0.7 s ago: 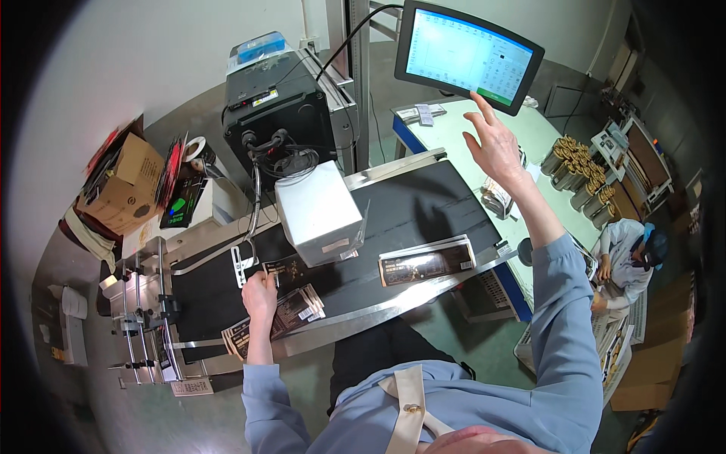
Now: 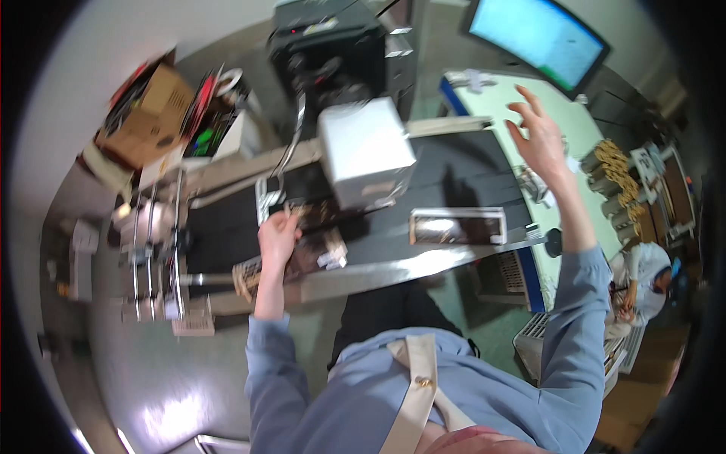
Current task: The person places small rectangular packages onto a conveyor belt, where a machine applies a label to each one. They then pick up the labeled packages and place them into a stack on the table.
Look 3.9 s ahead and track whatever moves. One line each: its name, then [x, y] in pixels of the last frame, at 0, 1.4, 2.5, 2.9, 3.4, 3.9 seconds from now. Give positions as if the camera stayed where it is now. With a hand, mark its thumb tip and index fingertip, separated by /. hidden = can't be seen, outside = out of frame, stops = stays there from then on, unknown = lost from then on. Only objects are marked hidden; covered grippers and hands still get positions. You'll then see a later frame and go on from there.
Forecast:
flat black and gold package: [331, 210] [453, 232] stops
flat black and gold package: [296, 260] [296, 260] [338, 206] stops
left hand: [295, 217]/[296, 225] [425, 239]/[414, 224] [301, 207]/[300, 216] [297, 209]/[294, 218] stops
right hand: [510, 124]/[512, 110] [467, 234]/[477, 233] [469, 234]/[473, 229] [469, 235]/[472, 232] stops

